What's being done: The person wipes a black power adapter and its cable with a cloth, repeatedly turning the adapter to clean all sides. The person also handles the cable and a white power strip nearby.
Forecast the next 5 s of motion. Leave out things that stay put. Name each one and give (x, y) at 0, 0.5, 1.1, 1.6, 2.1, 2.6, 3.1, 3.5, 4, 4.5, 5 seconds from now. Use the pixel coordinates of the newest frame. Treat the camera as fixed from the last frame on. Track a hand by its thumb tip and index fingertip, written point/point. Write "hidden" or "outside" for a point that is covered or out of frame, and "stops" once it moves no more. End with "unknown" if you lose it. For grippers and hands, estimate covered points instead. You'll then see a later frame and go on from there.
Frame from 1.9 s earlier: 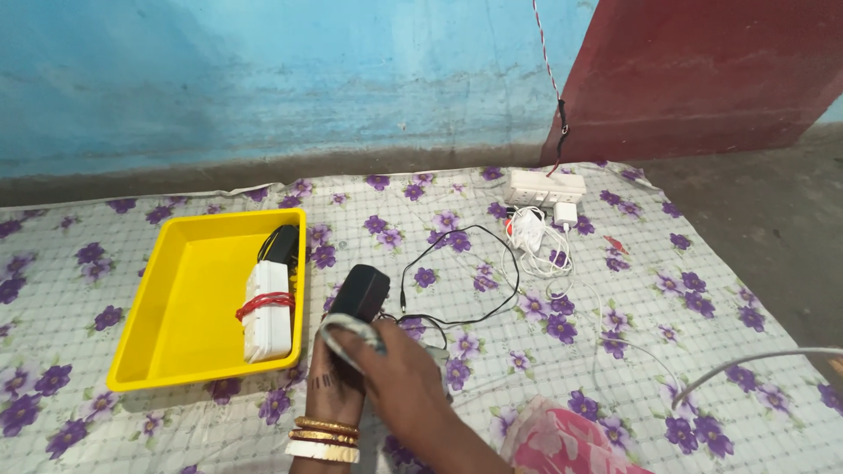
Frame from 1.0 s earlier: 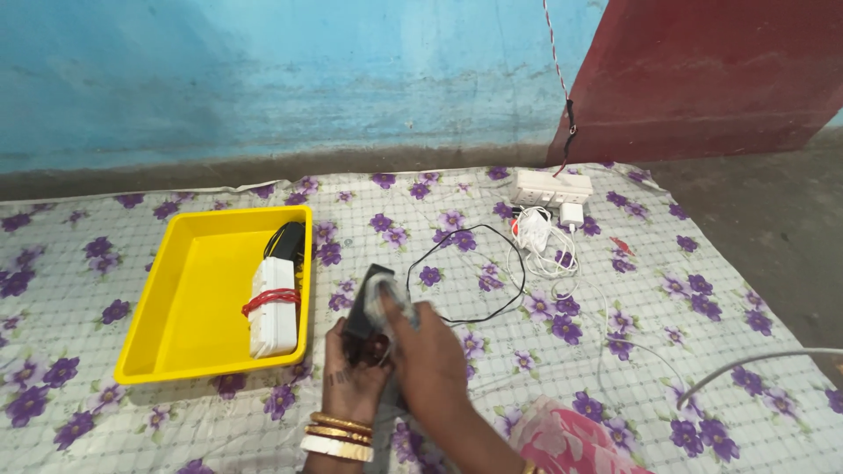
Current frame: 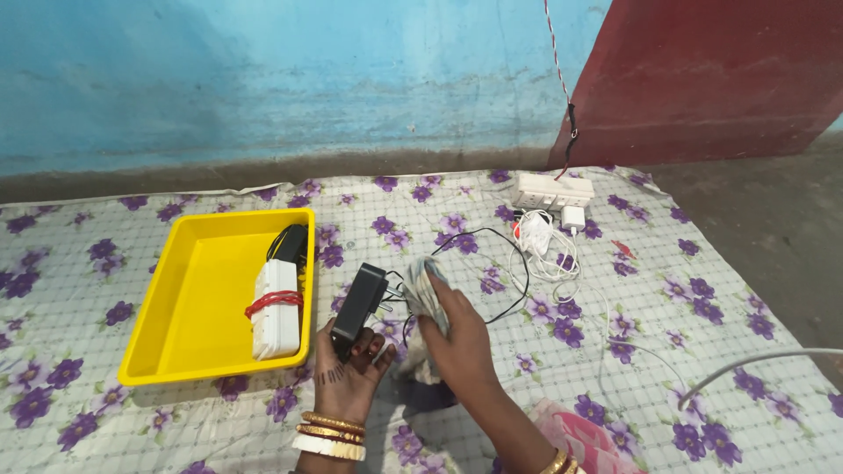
black power adapter with cable: (358, 308) (389, 313) (359, 335) (419, 273) (389, 331) (375, 337) (349, 331) (357, 329) (378, 337) (359, 331) (337, 324)
grey patterned cloth with dark band: (423, 329) (433, 363) (434, 388) (448, 349) (377, 347) (419, 325) (431, 354) (414, 341) (423, 332) (451, 352) (457, 357)
left hand: (328, 322)/(355, 328) (347, 321)/(375, 326) (319, 316)/(349, 305) (328, 322)/(323, 308) (355, 314)/(389, 301) (358, 318)/(370, 297) (322, 314)/(339, 291) (331, 311)/(346, 289) (365, 316)/(375, 294) (334, 309)/(352, 285) (308, 304)/(327, 276)
right hand: (420, 321)/(426, 272) (426, 312)/(436, 301) (402, 348)/(395, 341) (455, 286)/(448, 279) (381, 374)/(378, 340) (421, 332)/(411, 295) (431, 330)/(414, 302) (417, 347)/(397, 323) (422, 326)/(414, 290) (457, 311)/(470, 284) (441, 318)/(476, 297)

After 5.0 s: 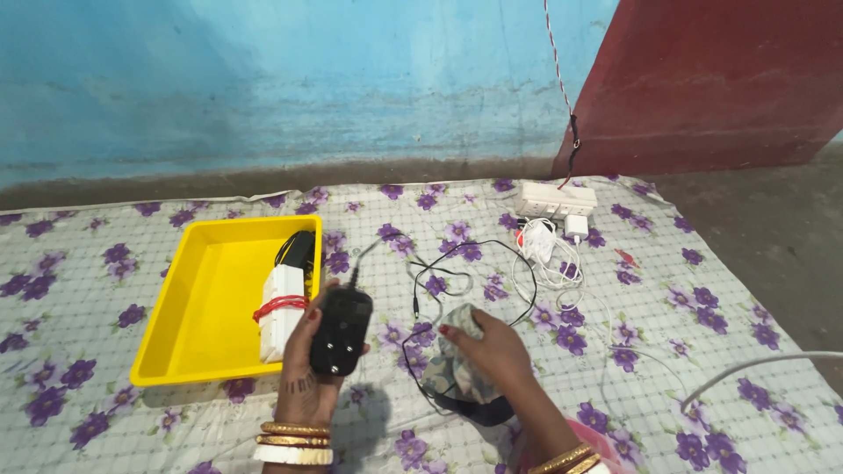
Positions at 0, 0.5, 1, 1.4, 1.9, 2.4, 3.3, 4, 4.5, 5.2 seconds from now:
black power adapter with cable: (341, 332) (340, 341) (158, 354) (220, 339) (313, 325) (312, 332) (355, 338) (344, 325) (376, 339) (366, 333)
grey patterned cloth with dark band: (458, 367) (458, 379) (488, 357) (482, 349) (463, 319) (452, 361) (397, 401) (380, 374) (406, 383) (396, 379)
left hand: (314, 312)/(332, 285) (303, 320)/(335, 288) (108, 354)/(138, 318) (179, 336)/(204, 311) (294, 330)/(300, 299) (295, 339)/(293, 307) (336, 349)/(332, 312) (325, 333)/(340, 315) (354, 347)/(368, 321) (342, 344)/(360, 327)
right hand: (443, 328)/(477, 308) (459, 327)/(475, 329) (530, 307)/(522, 310) (512, 311)/(513, 299) (460, 307)/(482, 265) (436, 330)/(431, 280) (394, 378)/(404, 341) (388, 388)/(381, 341) (416, 372)/(413, 316) (410, 373)/(406, 314)

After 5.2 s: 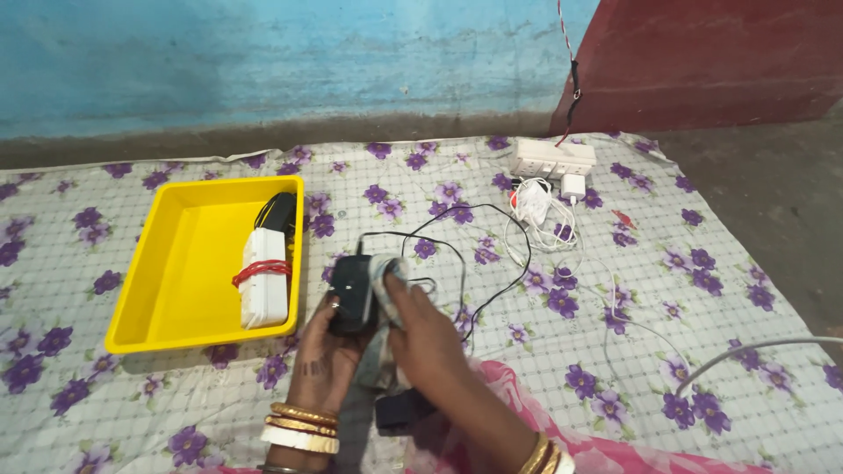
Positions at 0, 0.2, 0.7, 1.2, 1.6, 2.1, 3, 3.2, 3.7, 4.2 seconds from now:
black power adapter with cable: (352, 294) (360, 299) (336, 292) (321, 288) (355, 294) (312, 293) (318, 293) (349, 288) (315, 288) (351, 289)
grey patterned cloth with dark band: (382, 340) (387, 340) (364, 326) (347, 320) (383, 333) (333, 333) (351, 321) (382, 334) (349, 322) (383, 335)
left hand: (326, 305)/(346, 287) (331, 305)/(358, 291) (309, 302)/(335, 284) (294, 300)/(320, 277) (328, 303)/(350, 284) (283, 306)/(309, 286) (294, 304)/(319, 283) (324, 306)/(343, 284) (291, 299)/(317, 273) (322, 301)/(349, 279)
right hand: (396, 334)/(392, 274) (396, 340)/(391, 280) (380, 354)/(365, 296) (366, 367)/(350, 310) (394, 338)/(393, 277) (355, 377)/(335, 324) (362, 371)/(358, 309) (382, 339)/(395, 280) (364, 367)/(358, 307) (386, 337)/(393, 282)

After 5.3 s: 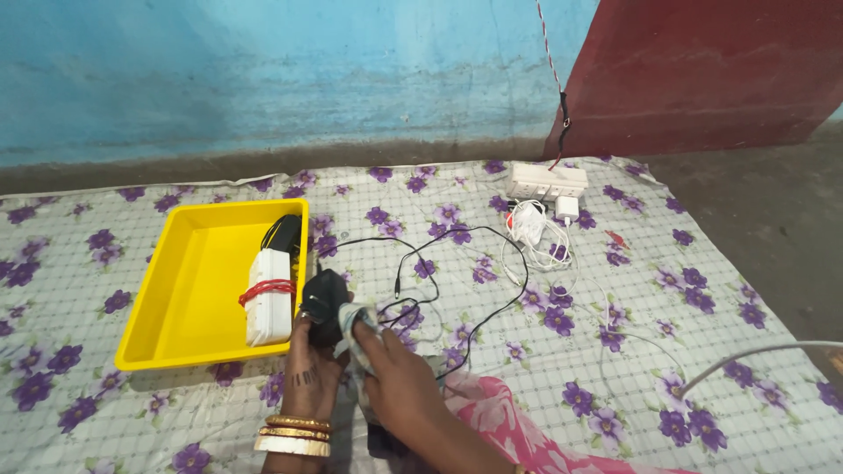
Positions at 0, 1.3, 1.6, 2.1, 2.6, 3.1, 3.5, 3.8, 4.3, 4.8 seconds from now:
black power adapter with cable: (324, 307) (347, 313) (356, 317) (334, 311) (337, 313) (360, 316) (335, 312) (321, 312) (343, 320) (332, 316)
grey patterned cloth with dark band: (356, 342) (378, 358) (385, 358) (365, 348) (366, 344) (389, 354) (359, 340) (338, 349) (382, 356) (357, 340)
left hand: (304, 315)/(326, 296) (330, 320)/(336, 294) (341, 315)/(343, 293) (314, 322)/(327, 297) (317, 320)/(325, 298) (339, 315)/(353, 293) (306, 320)/(334, 301) (292, 325)/(326, 301) (303, 323)/(338, 307) (293, 322)/(324, 311)
right hand: (369, 383)/(360, 323) (388, 362)/(385, 304) (392, 361)/(391, 303) (379, 374)/(370, 315) (378, 376)/(370, 316) (396, 355)/(398, 300) (372, 378)/(365, 320) (360, 392)/(343, 341) (388, 363)/(387, 308) (375, 380)/(364, 328)

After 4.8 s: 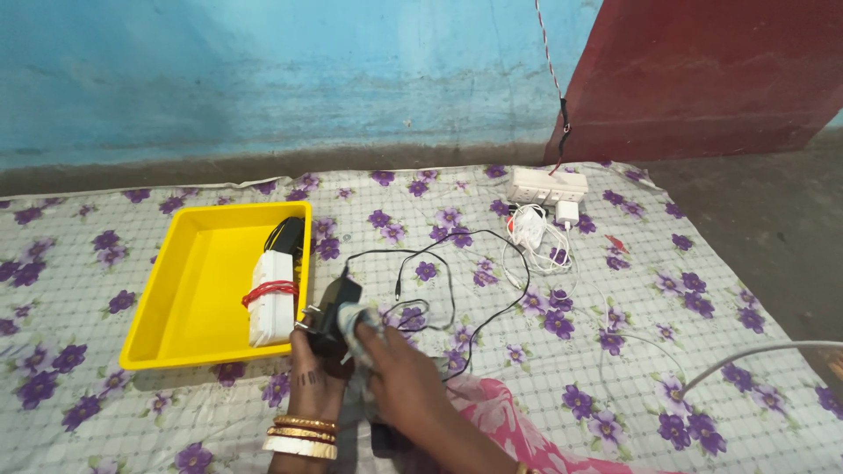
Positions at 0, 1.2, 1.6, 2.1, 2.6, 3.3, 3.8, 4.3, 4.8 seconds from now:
black power adapter with cable: (333, 316) (364, 312) (384, 310) (404, 308) (410, 322) (419, 313) (421, 315) (429, 314) (435, 315)
grey patterned cloth with dark band: (358, 340) (389, 375) (394, 383) (419, 384) (406, 397) (411, 398) (412, 393) (413, 397) (438, 405)
left hand: (294, 322)/(326, 311) (353, 320)/(345, 297) (366, 322)/(363, 295) (398, 345)/(357, 313) (419, 373)/(390, 344) (417, 432)/(412, 384) (415, 379)/(444, 331) (453, 363)/(443, 334) (449, 359)/(462, 341)
right hand: (376, 380)/(365, 328) (387, 355)/(405, 313) (383, 339)/(385, 317) (409, 334)/(406, 322) (413, 341)/(411, 338) (418, 330)/(416, 326) (423, 331)/(418, 323) (428, 326)/(423, 320) (436, 343)/(437, 327)

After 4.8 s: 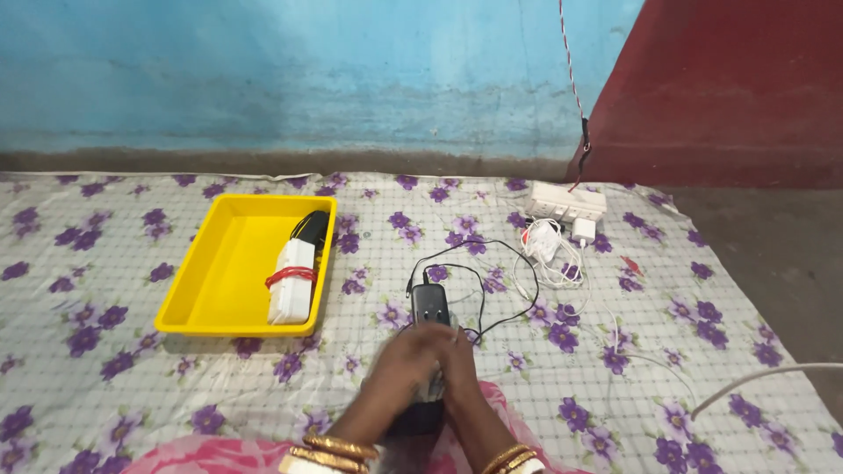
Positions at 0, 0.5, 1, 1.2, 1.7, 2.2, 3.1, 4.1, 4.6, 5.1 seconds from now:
black power adapter with cable: (431, 311) (400, 316) (369, 307) (385, 316) (335, 306) (360, 295) (346, 306) (358, 308) (351, 309) (377, 296)
grey patterned cloth with dark band: (424, 398) (403, 389) (382, 354) (397, 360) (353, 347) (363, 314) (364, 337) (401, 336) (372, 326) (411, 340)
left hand: (437, 352)/(452, 337) (410, 331)/(381, 301) (361, 310)/(359, 293) (372, 312)/(378, 297) (317, 300)/(334, 296) (333, 304)/(360, 297) (355, 316)/(335, 291) (376, 322)/(350, 285) (364, 325)/(337, 286) (385, 316)/(367, 274)
right hand: (428, 337)/(432, 323) (401, 346)/(433, 314) (386, 360)/(391, 317) (405, 349)/(413, 302) (373, 377)/(350, 341) (375, 352)/(371, 306) (372, 366)/(361, 322) (406, 344)/(408, 298) (377, 365)/(369, 317) (418, 341)/(423, 298)

